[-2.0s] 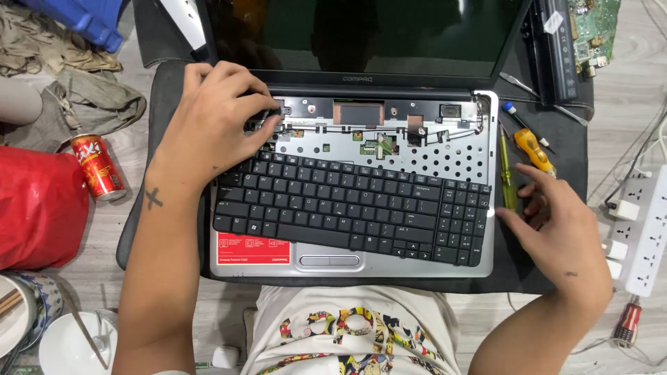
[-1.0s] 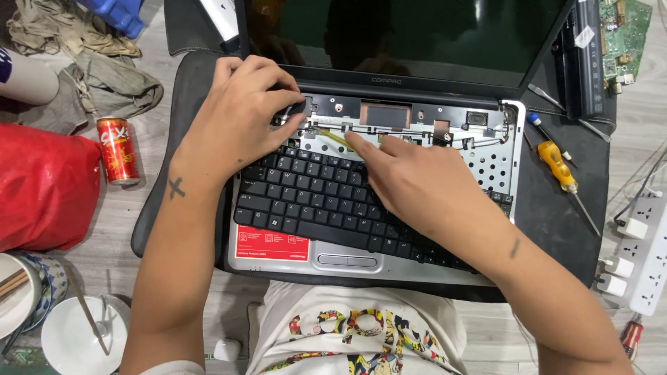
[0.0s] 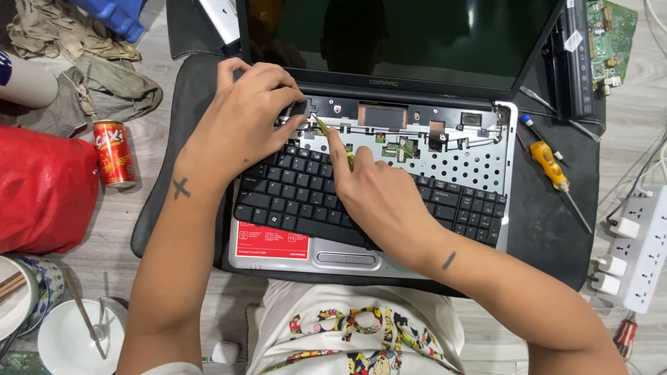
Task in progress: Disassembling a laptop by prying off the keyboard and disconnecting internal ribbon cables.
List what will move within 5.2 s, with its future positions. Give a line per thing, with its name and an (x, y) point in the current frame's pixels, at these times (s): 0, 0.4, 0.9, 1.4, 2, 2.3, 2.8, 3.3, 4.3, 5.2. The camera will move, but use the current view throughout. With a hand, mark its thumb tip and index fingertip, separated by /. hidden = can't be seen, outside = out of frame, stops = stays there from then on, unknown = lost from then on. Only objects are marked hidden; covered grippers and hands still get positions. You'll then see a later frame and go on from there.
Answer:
yellow-green slim screwdriver: (338, 145) (338, 136) (339, 125) (339, 115) (338, 112) (333, 114) (334, 107) (335, 99) (338, 114) (329, 121)
left hand: (300, 118)/(298, 103) (312, 114)/(315, 96) (306, 118)/(303, 100) (303, 117)/(307, 103) (303, 114)/(304, 93) (304, 112)/(302, 95) (304, 113)/(300, 96) (302, 113)/(300, 95) (298, 118)/(301, 98) (296, 111)/(289, 98)
right hand: (368, 176)/(330, 130) (331, 168)/(329, 123) (351, 148)/(336, 113) (361, 134)/(332, 103) (379, 133)/(345, 102) (381, 131)/(341, 105) (352, 119)/(341, 137) (371, 106)/(328, 94) (377, 126)/(336, 104) (359, 136)/(334, 110)

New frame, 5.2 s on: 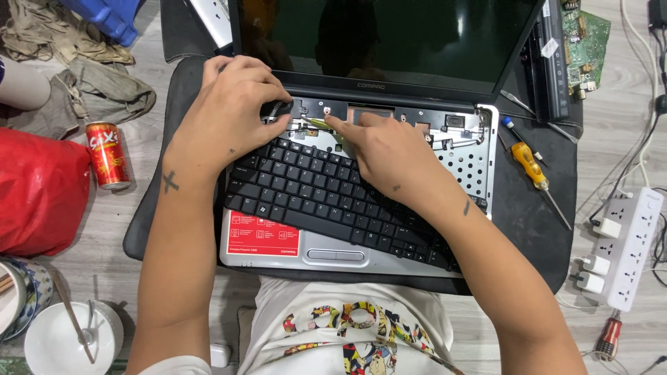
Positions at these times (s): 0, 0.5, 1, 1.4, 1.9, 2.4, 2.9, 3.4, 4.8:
right hand: (352, 141)/(328, 116) (355, 143)/(332, 113) (367, 154)/(329, 112) (350, 140)/(329, 114) (359, 157)/(333, 118) (364, 165)/(333, 120) (365, 168)/(332, 119) (366, 160)/(331, 119) (358, 151)/(327, 119)

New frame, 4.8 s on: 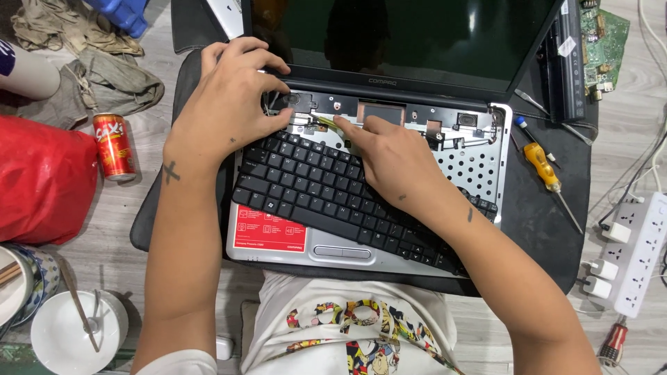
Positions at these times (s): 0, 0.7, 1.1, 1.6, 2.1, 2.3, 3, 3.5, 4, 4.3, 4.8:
yellow-green slim screwdriver: (331, 125) (363, 97) (417, 126) (471, 156) (514, 179) (508, 169) hidden hidden hidden hidden hidden
silver Compaq laptop: (373, 146) (373, 146) (373, 146) (371, 144) (358, 150) (358, 148) (364, 145) stops
thin metal pry tool: (553, 118) (553, 118) (553, 118) (553, 118) (553, 118) (553, 118) (553, 118) (511, 80) (509, 100) stops
left hand: (291, 111)/(282, 97) (281, 71)/(278, 56) (254, 18)/outside (247, 4)/(247, 19) (214, 41)/(213, 44) (212, 42)/(207, 40) (254, 123)/(262, 108) (253, 139)/(252, 119) (247, 135)/(249, 133) stops
right hand: (368, 148)/(337, 115) (377, 125)/(363, 88) outside/(364, 368) (418, 368)/(403, 358) (523, 199)/(526, 179) (520, 192)/(523, 174) (528, 96)/(530, 89) (529, 90)/(532, 90) (540, 86)/(544, 92) (527, 88)/(535, 91) (520, 108)/(525, 111)

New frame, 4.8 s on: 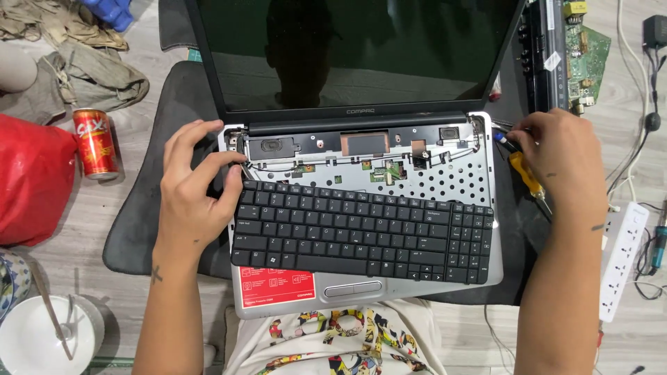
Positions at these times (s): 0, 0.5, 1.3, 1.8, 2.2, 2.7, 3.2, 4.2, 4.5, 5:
thin metal pry tool: (505, 127) (511, 126) (291, 178) (262, 168) (264, 169) (262, 169) stops
right hand: (513, 132)/(518, 135) (529, 134)/(527, 137) (356, 206)/(300, 173) (301, 184)/(274, 160) (301, 196)/(273, 161) (300, 191)/(273, 161) (296, 191)/(269, 160) stops

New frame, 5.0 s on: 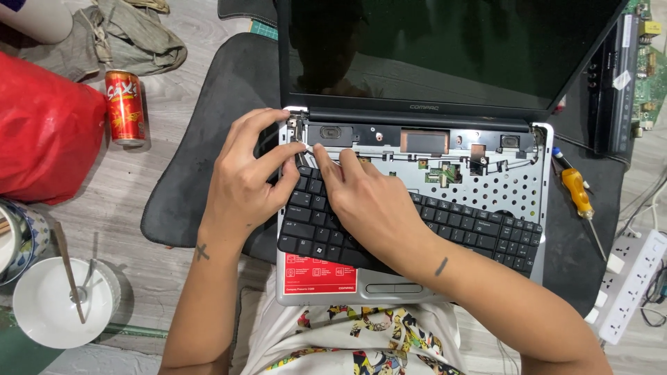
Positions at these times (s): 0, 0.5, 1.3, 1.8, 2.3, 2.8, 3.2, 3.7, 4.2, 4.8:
black laptop keyboard: (409, 229) (409, 229) (409, 229) (409, 229) (409, 229) (409, 229) (409, 229) (411, 236) (414, 229) (417, 218)
thin metal pry tool: (313, 151) (313, 152) (348, 129) (521, 151) (590, 207) (555, 223) (553, 223) (558, 236) stops
left hand: (287, 151)/(301, 146) (287, 151)/(301, 146) (287, 151)/(301, 146) (327, 151)/(333, 136) (337, 145)/(329, 139) (336, 135)/(324, 141) (342, 152)/(349, 143) (330, 315)/(343, 235) (325, 307)/(342, 246) (325, 259)/(326, 194)
right hand: (345, 182)/(320, 144) (349, 188)/(322, 148) (374, 161)/(348, 120) (533, 195)/(519, 142) (596, 232)/(593, 212) (558, 233)/(561, 230) (564, 233)/(567, 222) (496, 305)/(538, 244) (507, 263)/(535, 243) (511, 247)/(536, 236)

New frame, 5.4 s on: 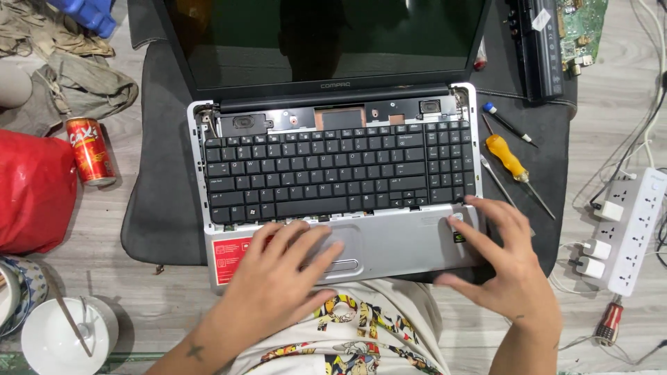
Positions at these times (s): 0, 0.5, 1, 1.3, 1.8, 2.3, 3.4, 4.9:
left hand: (336, 294)/(337, 244) (340, 290)/(346, 233) (342, 290)/(351, 236) (343, 292)/(356, 244) (336, 292)/(343, 260) (335, 293)/(345, 259) (335, 284)/(353, 261) (329, 282)/(347, 254)
right hand: (436, 279)/(450, 219) (437, 271)/(453, 221) (452, 281)/(466, 221) (461, 283)/(482, 227) (525, 207)/(529, 188) (507, 196)/(511, 178) (494, 226)/(482, 209) (439, 317)/(418, 292)

